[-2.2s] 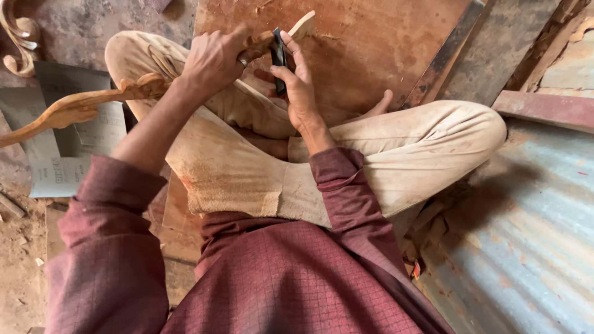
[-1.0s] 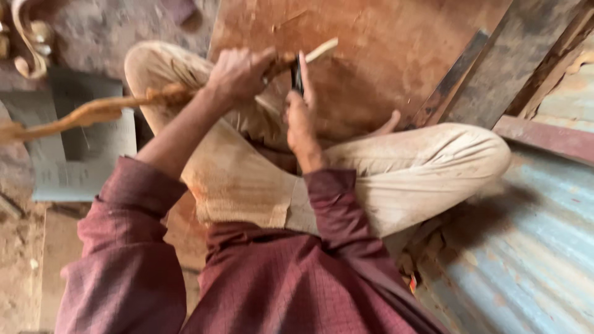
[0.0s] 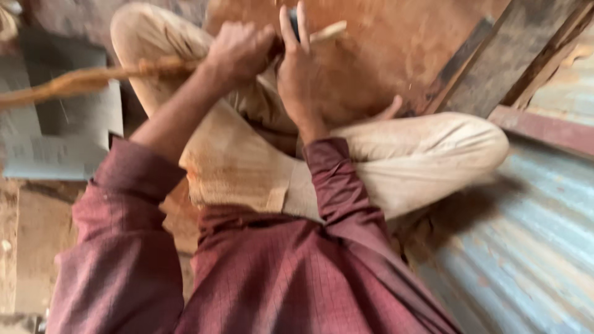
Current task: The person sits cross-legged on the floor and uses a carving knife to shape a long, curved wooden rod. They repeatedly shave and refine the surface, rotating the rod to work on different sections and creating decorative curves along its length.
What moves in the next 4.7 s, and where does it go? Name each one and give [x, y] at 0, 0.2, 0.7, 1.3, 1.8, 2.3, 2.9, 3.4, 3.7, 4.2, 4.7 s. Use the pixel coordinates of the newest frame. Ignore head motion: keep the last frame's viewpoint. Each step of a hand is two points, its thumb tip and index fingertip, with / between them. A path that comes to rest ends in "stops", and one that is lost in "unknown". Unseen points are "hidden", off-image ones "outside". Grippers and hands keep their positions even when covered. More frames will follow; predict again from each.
long carved wooden rod: [167, 67] [170, 81] [170, 77] [168, 78] [166, 73] [165, 72] [171, 78] [171, 80] [172, 79] [171, 73] [171, 80]
folded dark sandpaper piece: [293, 24] [293, 53] [297, 66] [301, 62] [303, 55] [295, 38] [314, 56] [327, 69] [304, 51] [298, 28] [300, 34]
right hand: [292, 72]/[284, 33] [296, 66]/[283, 24] [302, 66]/[286, 21] [298, 73]/[308, 31] [297, 62]/[305, 27] [301, 68]/[279, 36] [318, 74]/[322, 49] [323, 66]/[327, 59] [289, 42]/[303, 47] [287, 34]/[303, 43] [287, 34]/[302, 43]

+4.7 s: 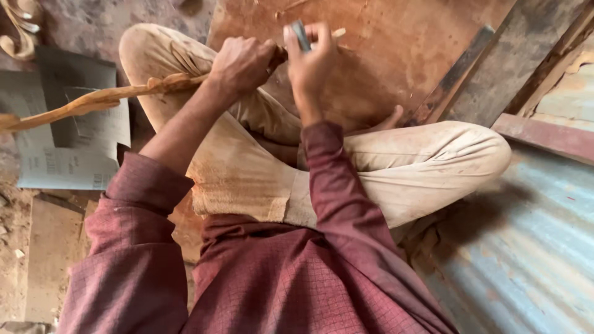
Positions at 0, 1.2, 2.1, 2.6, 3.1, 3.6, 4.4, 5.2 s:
folded dark sandpaper piece: [301, 37] [300, 61] [296, 39] [297, 42] [299, 57] [302, 75] [304, 65] [302, 71]
right hand: [288, 37]/[303, 46] [300, 66]/[301, 34] [300, 71]/[295, 30] [295, 69]/[285, 39] [303, 70]/[286, 37] [301, 69]/[290, 38] [300, 72]/[308, 36] [303, 72]/[293, 34]

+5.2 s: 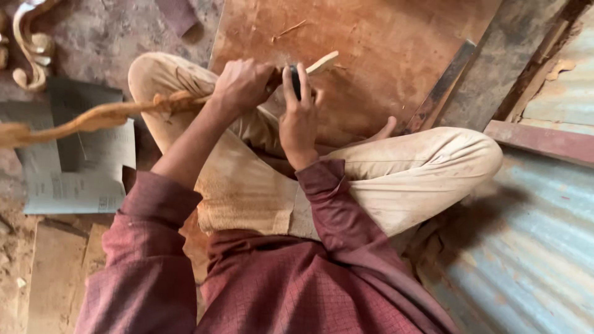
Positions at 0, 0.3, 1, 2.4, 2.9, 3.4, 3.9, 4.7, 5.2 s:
folded dark sandpaper piece: [295, 83] [298, 82] [281, 79] [271, 68] [265, 56] [269, 59] [263, 57] [278, 68] [277, 71]
left hand: [278, 75]/[268, 71] [273, 76]/[269, 67] [273, 83]/[258, 66] [263, 84]/[247, 78] [264, 85]/[250, 80] [263, 78]/[248, 74] [259, 81]/[245, 82] [264, 80]/[250, 78] [259, 81]/[247, 73]
right hand: [296, 84]/[285, 49] [298, 82]/[284, 51] [285, 88]/[278, 58] [276, 88]/[274, 53] [274, 79]/[267, 45] [277, 77]/[271, 51] [278, 90]/[275, 62] [278, 78]/[278, 53] [275, 75]/[281, 49]

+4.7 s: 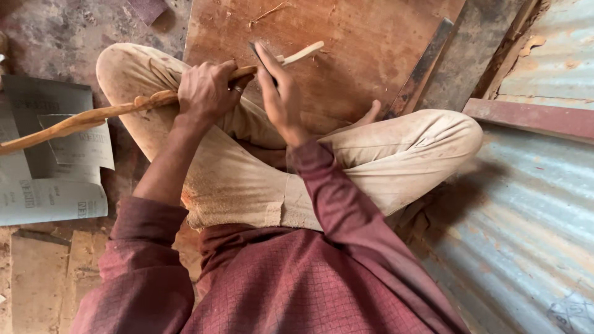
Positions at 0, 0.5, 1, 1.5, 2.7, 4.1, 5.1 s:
long carved wooden rod: [160, 99] [158, 94] [161, 99] [162, 100] [163, 99] [185, 98] [180, 91]
folded dark sandpaper piece: [264, 64] [263, 67] [281, 63] [299, 59] [293, 79] [288, 54] [303, 81]
left hand: [250, 76]/[235, 75] [244, 78]/[232, 70] [252, 79]/[232, 74] [254, 80]/[232, 74] [254, 81]/[231, 80] [268, 75]/[256, 70] [264, 73]/[252, 70]
right hand: [264, 74]/[263, 49] [262, 71]/[266, 44] [276, 88]/[276, 62] [298, 78]/[300, 54] [279, 69]/[294, 84] [274, 55]/[290, 64] [289, 71]/[305, 92]

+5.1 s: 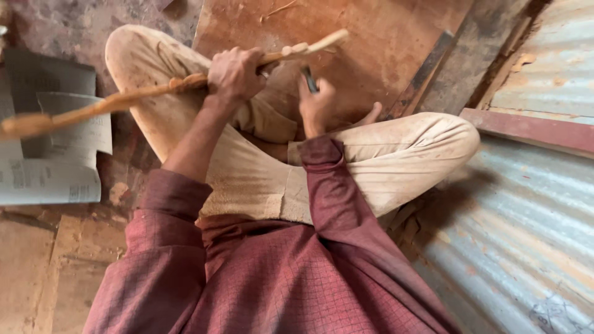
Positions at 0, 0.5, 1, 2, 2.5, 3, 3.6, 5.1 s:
long carved wooden rod: [188, 83] [189, 85] [178, 74] [183, 80] [181, 77] [184, 77] [182, 76] [185, 109]
folded dark sandpaper piece: [309, 81] [312, 86] [296, 59] [288, 45] [290, 41] [297, 62] [305, 84] [302, 53]
left hand: [273, 70]/[261, 67] [276, 68]/[261, 66] [270, 75]/[260, 58] [269, 73]/[259, 66] [271, 65]/[258, 60] [269, 63]/[258, 60] [269, 65]/[257, 57] [243, 80]/[235, 79]
right hand: [297, 70]/[311, 91] [302, 72]/[314, 83] [297, 83]/[282, 48] [297, 74]/[282, 39] [298, 71]/[280, 34] [294, 82]/[289, 45] [300, 99]/[299, 63] [304, 62]/[296, 27]

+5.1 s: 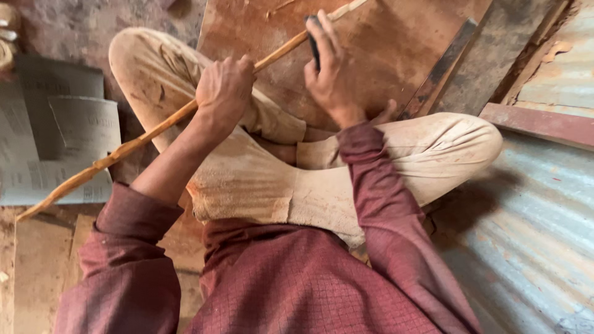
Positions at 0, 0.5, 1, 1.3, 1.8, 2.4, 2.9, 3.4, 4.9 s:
long carved wooden rod: [193, 106] [195, 105] [198, 115] [197, 108] [197, 102] [210, 94] [206, 102] [201, 117] [196, 82]
folded dark sandpaper piece: [314, 43] [302, 57] [309, 42] [313, 32] [291, 52] [267, 74] [267, 77] [267, 80] [317, 31]
left hand: [251, 73]/[243, 73] [254, 73]/[246, 75] [257, 70]/[248, 75] [254, 73]/[245, 78] [251, 71]/[246, 76] [250, 81]/[251, 80] [250, 85]/[251, 83] [245, 104]/[248, 90] [253, 61]/[247, 65]
right hand: [316, 52]/[308, 14] [311, 74]/[290, 36] [311, 69]/[303, 31] [319, 63]/[313, 33] [310, 71]/[297, 38] [289, 74]/[274, 43] [278, 102]/[256, 82] [279, 87]/[255, 65] [298, 64]/[285, 36]

